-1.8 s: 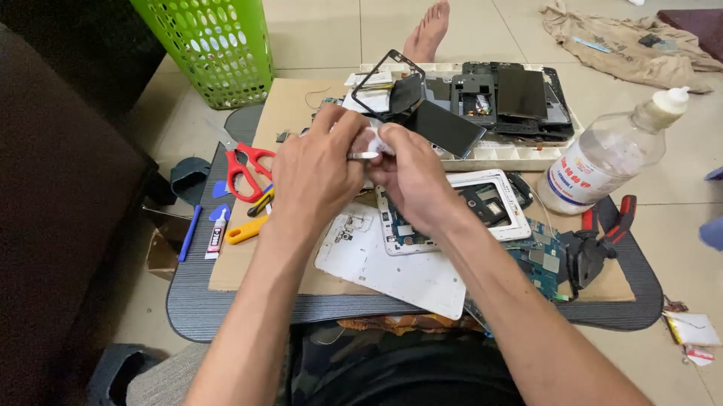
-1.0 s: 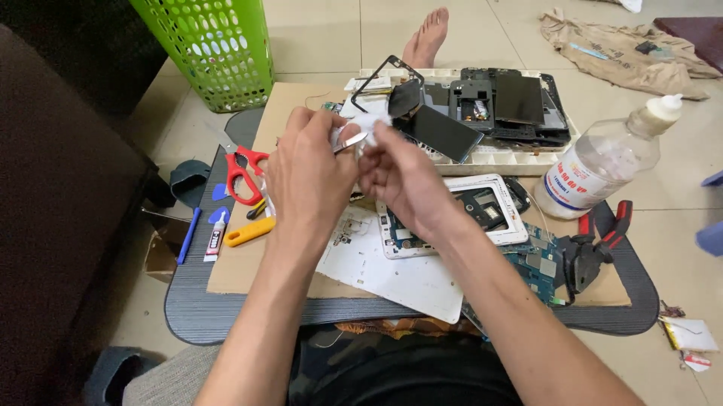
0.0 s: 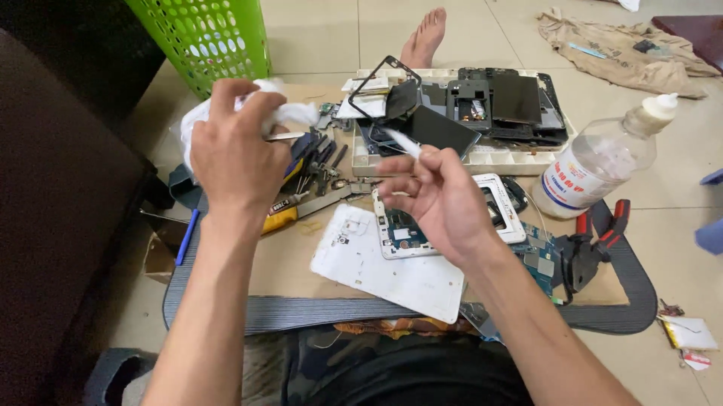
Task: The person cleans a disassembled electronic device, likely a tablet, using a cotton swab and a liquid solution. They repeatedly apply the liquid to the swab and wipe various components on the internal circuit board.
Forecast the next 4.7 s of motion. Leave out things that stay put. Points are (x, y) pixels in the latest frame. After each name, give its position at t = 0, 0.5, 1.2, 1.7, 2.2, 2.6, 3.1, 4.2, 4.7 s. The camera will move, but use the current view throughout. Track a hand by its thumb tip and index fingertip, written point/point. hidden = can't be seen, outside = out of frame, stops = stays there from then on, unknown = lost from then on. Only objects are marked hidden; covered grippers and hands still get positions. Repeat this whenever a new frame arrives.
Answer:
plastic bag of cotton wool: (237, 118) (258, 134) (268, 137) stops
small cotton wad: (403, 142) (401, 160) (422, 160) (438, 167) (441, 180) (431, 185) (430, 187) (440, 182) (437, 187)
metal tweezers: (285, 135) hidden hidden (307, 158) (342, 178) (368, 188) (377, 188) stops
left hand: (270, 131)/(282, 109) (291, 154)/(313, 122) (351, 140)/(307, 113) (323, 134)/(358, 151) (337, 146)/(371, 176) (403, 174)/(399, 188) (402, 190)/(402, 179) stops
right hand: (427, 156)/(430, 181) (412, 174)/(400, 156) (436, 169)/(424, 166) (444, 168)/(435, 168) (444, 182)/(431, 168) (436, 187)/(431, 177) (432, 195)/(429, 179) (446, 179)/(431, 175) (442, 184)/(430, 171)

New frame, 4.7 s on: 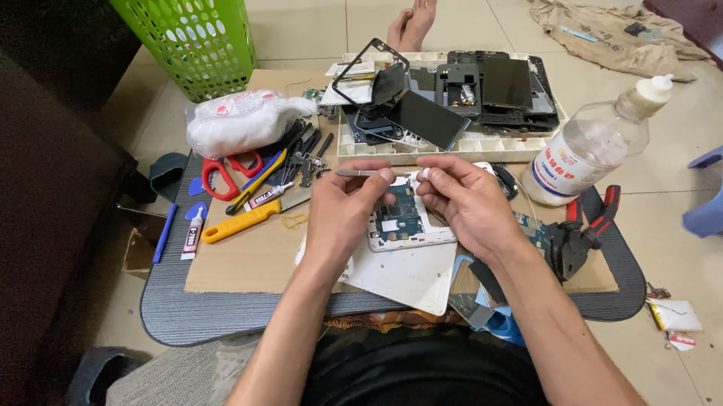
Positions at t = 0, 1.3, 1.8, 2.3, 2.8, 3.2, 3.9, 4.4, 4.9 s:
small cotton wad: (426, 173) (417, 179) (414, 181) (411, 182) (410, 187) (410, 189) (410, 187) (413, 186) (399, 179)
metal tweezers: (364, 173) (371, 177) (371, 181) (371, 183) (372, 186) (369, 179) (375, 187) (393, 199) (356, 180)
left hand: (390, 177)/(388, 165) (396, 183)/(390, 165) (395, 187)/(393, 170) (393, 192)/(399, 174) (393, 196)/(398, 178) (390, 193)/(395, 173) (394, 200)/(400, 182) (404, 197)/(414, 182) (378, 185)/(374, 177)
right hand: (431, 170)/(419, 157) (424, 179)/(417, 168) (417, 185)/(423, 165) (413, 189)/(418, 163) (414, 192)/(413, 170) (412, 194)/(413, 172) (415, 188)/(414, 167) (417, 187)/(418, 170) (464, 149)/(460, 148)

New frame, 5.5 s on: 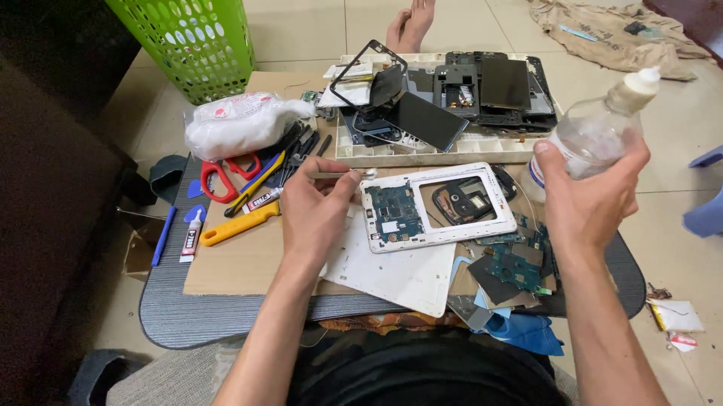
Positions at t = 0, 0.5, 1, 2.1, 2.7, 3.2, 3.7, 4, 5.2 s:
small cotton wad: (371, 173) (393, 172) (401, 173) (399, 176) (399, 177) (398, 180) (381, 185) stops
metal tweezers: (334, 175) (353, 169) (362, 165) (360, 171) (360, 172) (357, 174) (353, 183) (363, 195) (363, 194)
clear plastic alcohol bottle: (590, 138) (497, 155) (482, 165) (481, 164) (481, 164) (520, 141) (585, 133) (586, 141) (585, 142)
left hand: (355, 178)/(350, 174) (372, 175)/(370, 172) (384, 173)/(379, 170) (382, 177)/(378, 175) (382, 177)/(378, 175) (379, 178)/(373, 178) (369, 188)/(365, 185) (377, 199)/(372, 195) (373, 195)/(380, 187)
right hand: (544, 148)/(625, 128) (482, 182)/(504, 121) (478, 188)/(481, 136) (481, 184)/(474, 133) (476, 185)/(474, 135) (489, 170)/(542, 105) (553, 146)/(614, 121) (551, 154)/(613, 127) (420, 190)/(418, 172)

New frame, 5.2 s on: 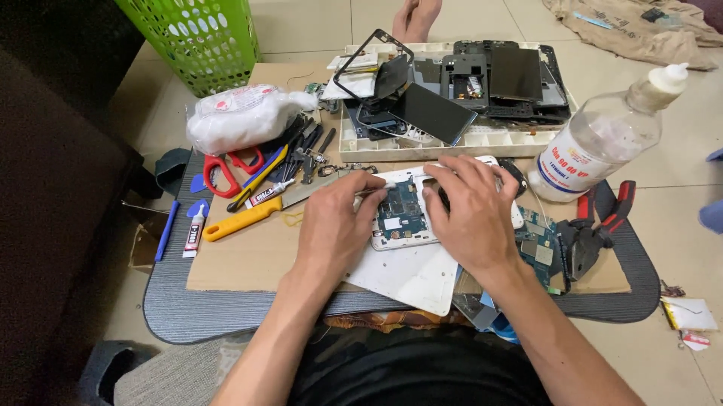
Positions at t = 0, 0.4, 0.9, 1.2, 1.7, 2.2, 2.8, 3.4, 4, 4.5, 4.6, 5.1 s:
metal tweezers: (367, 193) (366, 188) (366, 190) (363, 187) (371, 183) (361, 179) (365, 183) (362, 180) (362, 176) (359, 177) (370, 180) (357, 180)
left hand: (377, 194)/(384, 185) (380, 192)/(383, 186) (381, 190)/(386, 189) (380, 186)/(384, 185) (388, 184)/(392, 180) (377, 187)/(379, 181) (378, 188)/(384, 187) (382, 182)/(387, 182) (382, 183)/(386, 179) (374, 184)/(378, 182) (389, 182)/(394, 182) (375, 187)/(380, 182)

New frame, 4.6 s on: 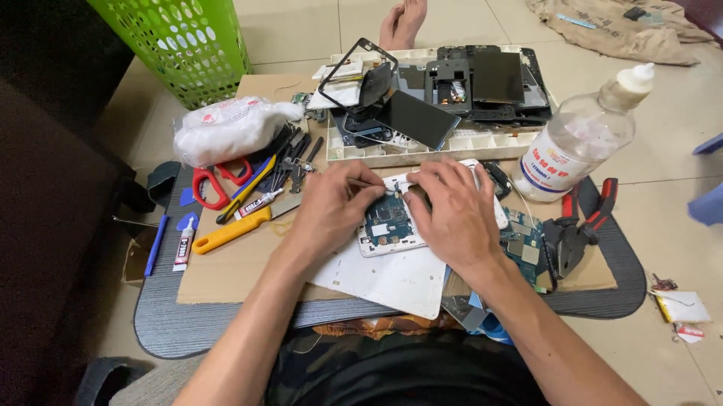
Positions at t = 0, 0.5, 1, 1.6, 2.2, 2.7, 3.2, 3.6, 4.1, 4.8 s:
small cotton wad: (378, 191) (375, 191) hidden hidden hidden hidden hidden hidden (362, 181) (363, 184)
metal tweezers: (359, 185) (347, 185) (347, 184) (375, 201) (371, 198) (374, 206) (376, 206) (370, 200) (326, 180) (330, 182)
left hand: (378, 186)/(383, 186) (365, 192)/(370, 186) (366, 192)/(369, 185) (387, 203)/(390, 206) (385, 200)/(389, 198) (383, 209)/(390, 210) (383, 207)/(390, 208) (380, 201)/(386, 203) (349, 182)/(353, 178) (351, 184)/(353, 179)
right hand: (410, 191)/(407, 180) (412, 192)/(410, 179) (412, 192)/(409, 180) (410, 190)/(410, 179) (409, 193)/(407, 182) (409, 191)/(407, 181) (409, 190)/(407, 180) (410, 189)/(407, 179) (411, 187)/(410, 175) (395, 208)/(401, 209)

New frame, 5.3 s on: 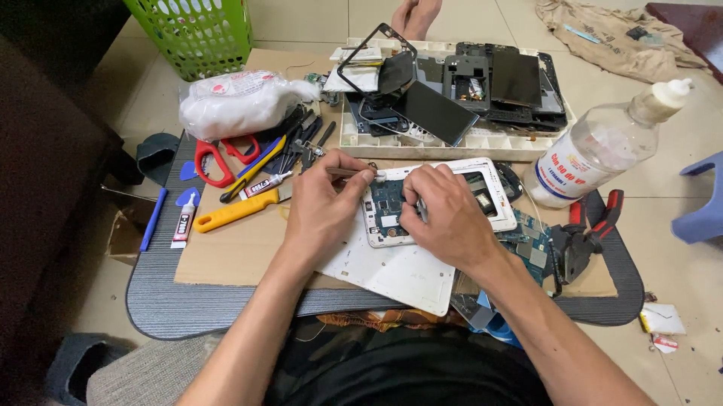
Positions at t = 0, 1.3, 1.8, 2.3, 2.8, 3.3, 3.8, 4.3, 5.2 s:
small cotton wad: (380, 177) (381, 177) (387, 183) (387, 183) (386, 183) (386, 183) (385, 185) (384, 187) (388, 197)
metal tweezers: (347, 173) (347, 173) (354, 177) (386, 196) (377, 189) (361, 179) (368, 186) (360, 184) (360, 194)
left hand: (367, 176)/(368, 171) (366, 177)/(368, 174) (372, 181)/(376, 178) (398, 201)/(402, 198) (391, 196)/(394, 191) (374, 180)/(378, 179) (379, 189)/(382, 189) (373, 185)/(377, 185) (373, 199)/(378, 198)
right hand: (406, 202)/(412, 206) (403, 203)/(411, 207) (437, 177)/(433, 163) (422, 185)/(412, 168) (424, 186)/(412, 171) (412, 183)/(410, 170) stops

